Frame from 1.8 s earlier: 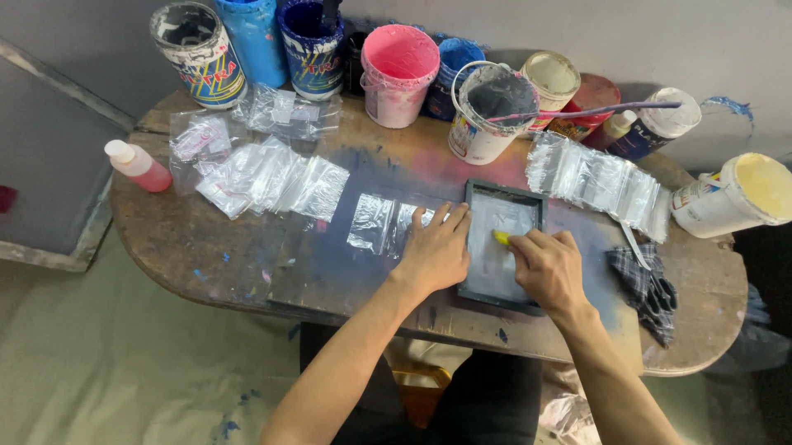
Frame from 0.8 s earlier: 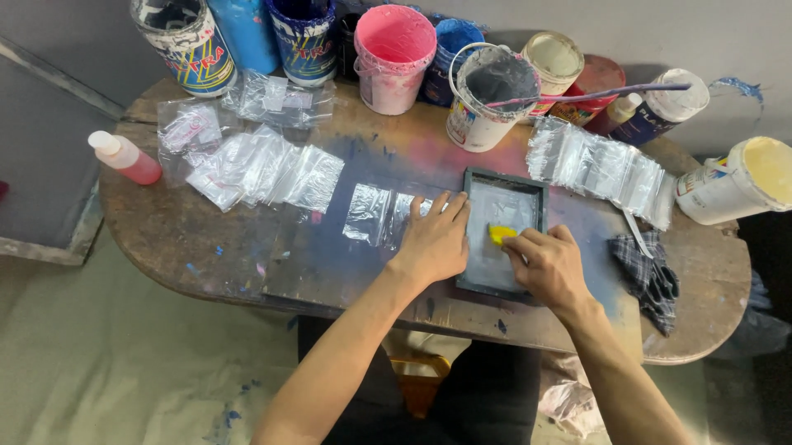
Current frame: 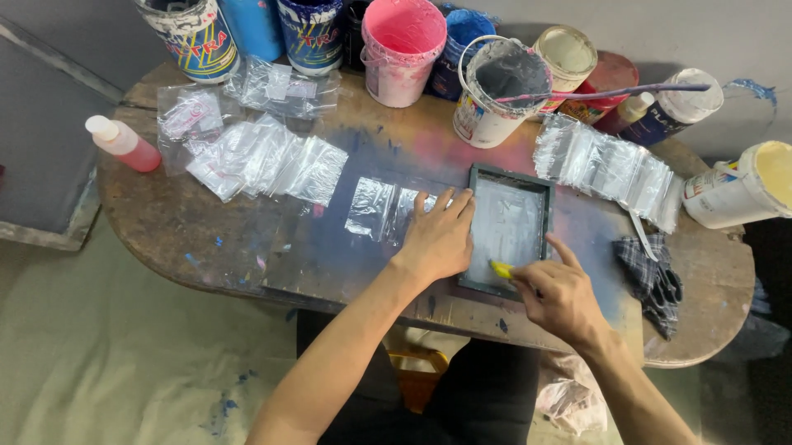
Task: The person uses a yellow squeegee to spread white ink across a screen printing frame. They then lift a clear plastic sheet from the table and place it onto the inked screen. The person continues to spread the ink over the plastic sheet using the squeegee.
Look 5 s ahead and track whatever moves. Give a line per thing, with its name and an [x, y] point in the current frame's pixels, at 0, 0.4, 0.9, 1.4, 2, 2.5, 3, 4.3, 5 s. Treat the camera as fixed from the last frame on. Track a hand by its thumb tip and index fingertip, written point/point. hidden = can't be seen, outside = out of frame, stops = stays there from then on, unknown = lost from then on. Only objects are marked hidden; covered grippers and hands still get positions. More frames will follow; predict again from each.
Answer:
yellow squeegee: [501, 269] [503, 247] [507, 236] [519, 235] [505, 265] [498, 262] [508, 204] [501, 269] [501, 250]
right hand: [514, 277]/[513, 276] [506, 258]/[505, 258] [516, 246]/[516, 247] [528, 245]/[531, 242] [521, 266]/[516, 267] [512, 267]/[503, 269] [521, 202]/[514, 205] [515, 271]/[511, 271] [517, 255]/[510, 255]

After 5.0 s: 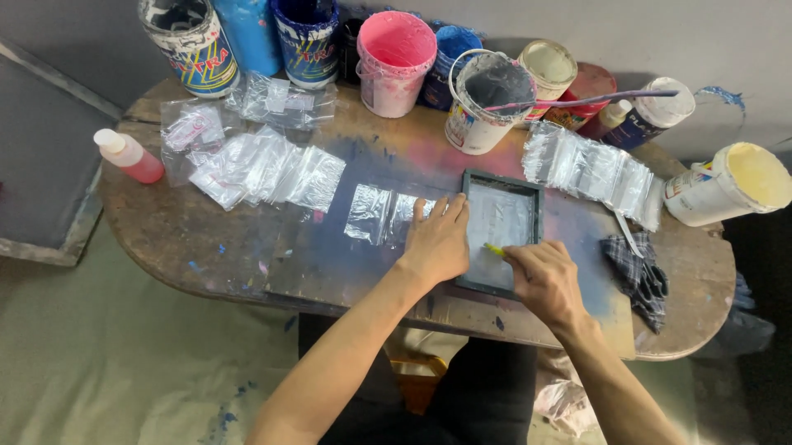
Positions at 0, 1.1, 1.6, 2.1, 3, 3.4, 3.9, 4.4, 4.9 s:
yellow squeegee: [495, 250] [491, 264] [488, 196] [484, 267] [499, 274] [506, 206] [493, 270] [507, 220] [491, 274]
right hand: [511, 254]/[504, 254] [508, 267]/[492, 270] [498, 197]/[495, 195] [500, 267]/[489, 270] [513, 276]/[504, 278] [517, 207]/[512, 205] [508, 269]/[497, 272] [520, 223]/[515, 221] [505, 276]/[501, 275]

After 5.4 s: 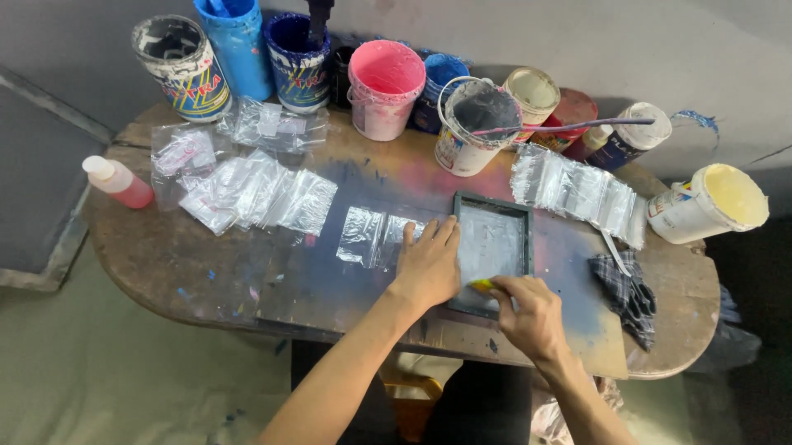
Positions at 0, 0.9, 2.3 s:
yellow squeegee: [484, 286] [480, 277] [502, 227]
right hand: [492, 288]/[489, 283] [492, 279]/[485, 279] [516, 231]/[512, 223]

